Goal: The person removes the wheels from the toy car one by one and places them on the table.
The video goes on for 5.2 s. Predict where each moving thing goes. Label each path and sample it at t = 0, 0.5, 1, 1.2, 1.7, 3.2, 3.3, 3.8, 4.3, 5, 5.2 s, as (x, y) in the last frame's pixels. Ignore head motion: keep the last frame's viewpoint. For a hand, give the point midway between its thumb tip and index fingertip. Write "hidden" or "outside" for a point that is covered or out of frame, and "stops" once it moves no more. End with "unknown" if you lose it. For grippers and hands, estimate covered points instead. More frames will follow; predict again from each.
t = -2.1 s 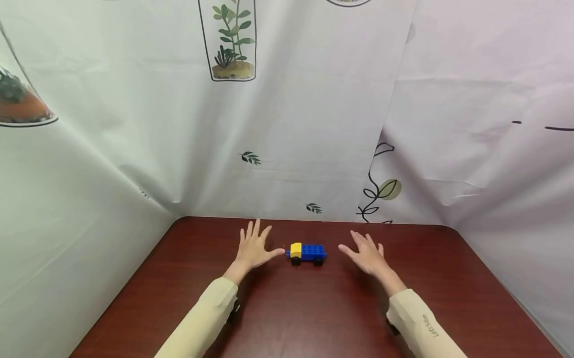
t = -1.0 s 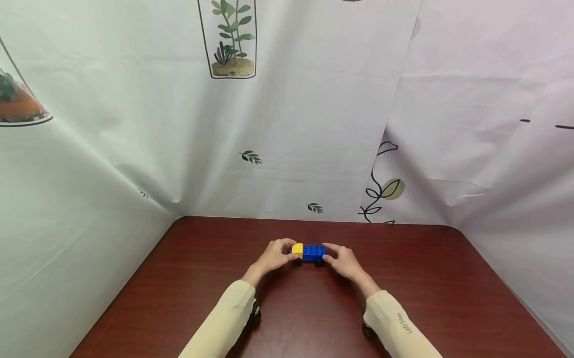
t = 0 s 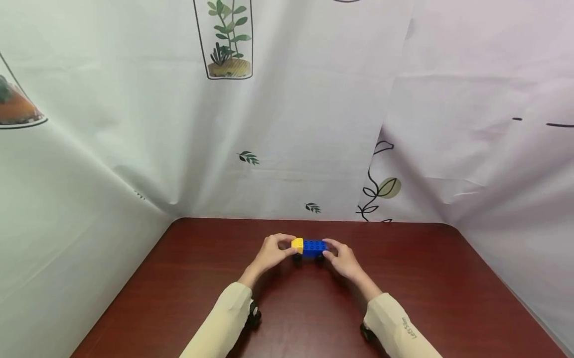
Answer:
blue and yellow toy car: (309, 248) (303, 238) (308, 233) (309, 234) (308, 236) (309, 246) (310, 247) stops
black toy wheel: (319, 258) (312, 251) (312, 250) (309, 252) (305, 252) (299, 260) (301, 262) (301, 263) hidden hidden hidden
left hand: (293, 247) (288, 232) (294, 227) (296, 227) (297, 227) (301, 233) (304, 234) (305, 235) (308, 233) stops
right hand: (321, 250) (315, 244) (319, 244) (318, 248) (314, 251) (319, 232) (318, 232) (315, 233) (314, 234) stops

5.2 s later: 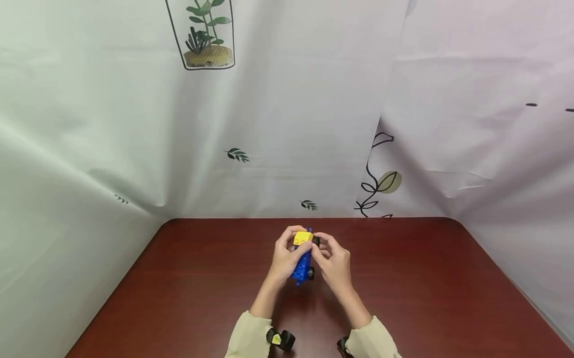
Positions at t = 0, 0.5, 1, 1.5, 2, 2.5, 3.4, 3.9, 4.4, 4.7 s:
blue and yellow toy car: (303, 257) (304, 257) (304, 256) (303, 255) (302, 250) (291, 245) (281, 244) stops
black toy wheel: (316, 242) (316, 242) (315, 241) (313, 239) (311, 238) (315, 239) (337, 240) (373, 246) (389, 247) (390, 250)
black toy wheel: (311, 273) (312, 274) (312, 272) (311, 271) (310, 267) (298, 261) (292, 258) stops
left hand: (305, 239) (305, 239) (304, 238) (304, 238) (304, 233) (294, 228) (279, 226) stops
right hand: (308, 242) (310, 243) (310, 242) (310, 240) (307, 236) (311, 238) (336, 240) (372, 247) (388, 249) (389, 253)

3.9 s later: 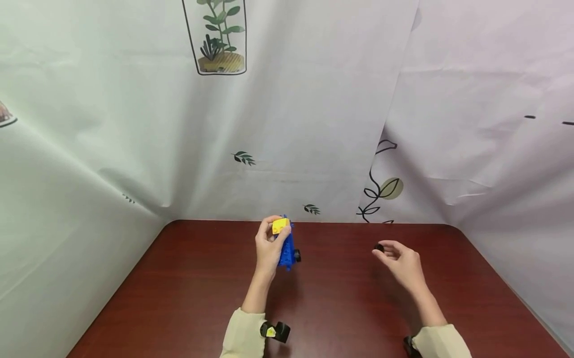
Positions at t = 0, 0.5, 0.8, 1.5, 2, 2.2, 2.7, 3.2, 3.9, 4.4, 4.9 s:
black toy wheel: (378, 248) (393, 250) (394, 252) (394, 263) stops
right hand: (374, 250) (390, 252) (390, 256) (391, 267) (392, 266) (396, 263) (377, 248) (337, 242) (292, 253) stops

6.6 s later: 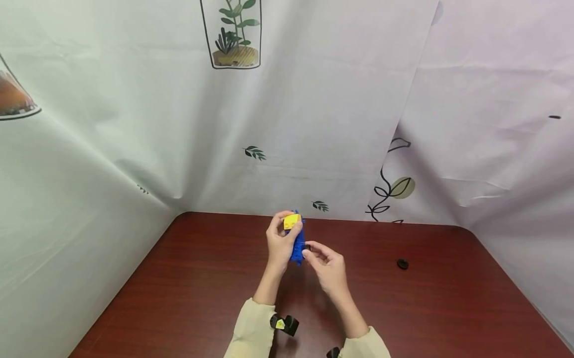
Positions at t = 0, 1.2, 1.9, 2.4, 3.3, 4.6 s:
black toy wheel: (308, 249) (320, 245) (334, 243) (368, 239) (398, 254) (390, 264)
right hand: (301, 250) (313, 246) (327, 242) (364, 240) (398, 254) (392, 263)

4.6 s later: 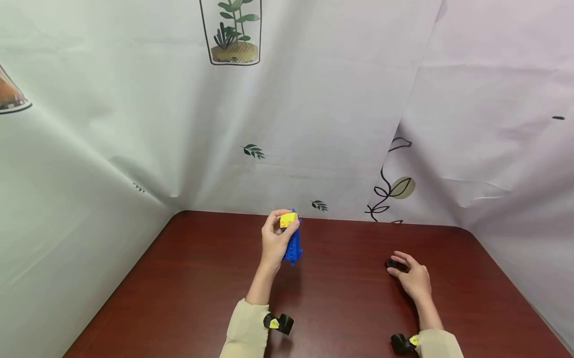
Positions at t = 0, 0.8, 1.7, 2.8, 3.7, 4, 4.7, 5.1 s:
blue and yellow toy car: (291, 238) (297, 239) (309, 242) (334, 241) (339, 263) (338, 262) (332, 251) (333, 253)
black toy wheel: hidden hidden hidden (343, 259) (358, 263) (357, 262) (348, 241) (349, 242)
left hand: (290, 219) (297, 220) (309, 223) (320, 232) (346, 254) (347, 249) (333, 235) (336, 237)
right hand: (392, 264) (401, 253) (321, 255) (346, 245) (349, 246) (348, 245) (342, 242) (345, 242)

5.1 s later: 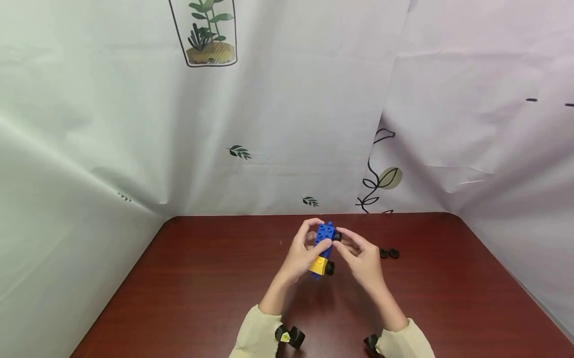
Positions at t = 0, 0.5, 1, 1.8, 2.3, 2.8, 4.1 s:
blue and yellow toy car: (322, 249) (316, 246) (313, 244) (298, 237) stops
black toy wheel: (337, 237) (331, 233) (327, 232) (333, 233) (340, 236) (371, 237) (371, 253)
left hand: (324, 233) (317, 228) (315, 227) (295, 219) stops
right hand: (333, 237) (326, 234) (322, 233) (328, 233) (338, 238) (369, 239) (372, 258)

